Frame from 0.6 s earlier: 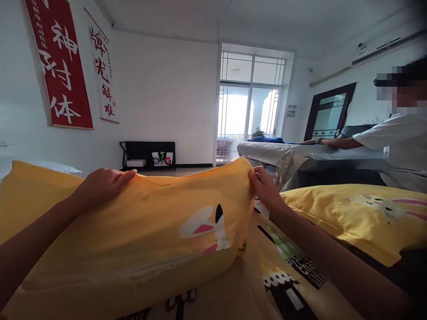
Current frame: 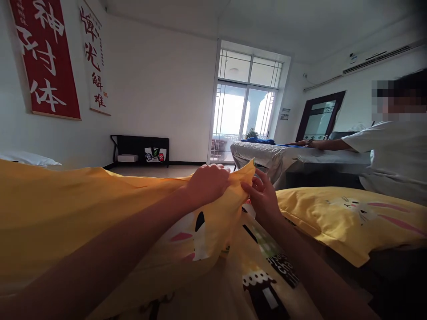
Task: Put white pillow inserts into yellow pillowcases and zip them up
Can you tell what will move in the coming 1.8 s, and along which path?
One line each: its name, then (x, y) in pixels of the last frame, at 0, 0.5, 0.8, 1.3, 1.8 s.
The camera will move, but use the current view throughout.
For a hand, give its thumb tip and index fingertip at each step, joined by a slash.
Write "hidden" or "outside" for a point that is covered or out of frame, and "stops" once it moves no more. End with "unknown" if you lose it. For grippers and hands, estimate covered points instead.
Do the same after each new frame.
pillow in yellow rabbit pillowcase: (113, 231) (132, 239) (130, 243) (134, 245) (132, 249)
left hand: (228, 181)/(223, 182) (248, 178)/(240, 181) (248, 178)/(246, 180) (257, 179)/(247, 185) (246, 185)/(244, 183)
right hand: (242, 183)/(248, 170) (256, 186)/(250, 188) (253, 187)/(253, 192) (248, 188)/(247, 186) (241, 194)/(240, 186)

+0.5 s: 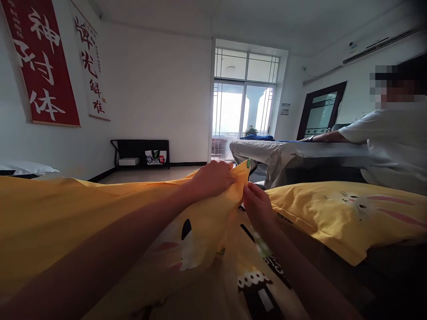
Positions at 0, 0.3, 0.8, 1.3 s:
pillow in yellow rabbit pillowcase: (113, 244) (111, 248) (112, 250) (111, 254)
right hand: (243, 185)/(238, 187) (240, 186)/(242, 191) (232, 187)/(233, 185) (226, 194)/(227, 185)

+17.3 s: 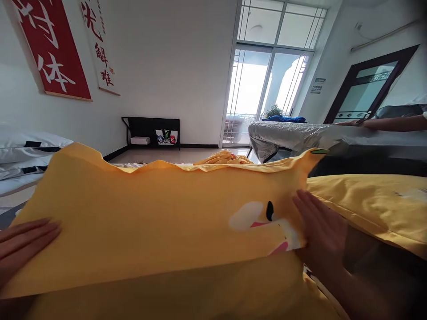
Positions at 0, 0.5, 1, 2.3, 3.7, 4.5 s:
pillow in yellow rabbit pillowcase: (163, 244) (181, 246) (186, 267) (190, 262) (177, 265) (184, 255)
right hand: (289, 225)/(283, 203) (284, 169)/(275, 149) (251, 219)/(243, 206) (250, 211)/(245, 205) (218, 230)/(208, 218) (109, 279)/(110, 244)

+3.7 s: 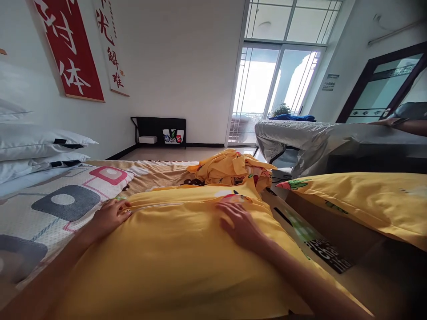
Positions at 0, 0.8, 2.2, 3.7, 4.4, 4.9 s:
pillow in yellow rabbit pillowcase: (187, 247) (193, 239) (185, 235) (184, 237) (183, 239) (185, 241)
left hand: (131, 211)/(130, 207) (132, 204)/(130, 210) (124, 219)/(129, 211) (128, 213)/(127, 213) (124, 216)/(126, 214) (122, 216)/(125, 214)
right hand: (224, 218)/(214, 207) (132, 250)/(131, 225) (136, 228)/(130, 225) (133, 214)/(134, 218) (129, 212)/(132, 215) (130, 213)/(131, 216)

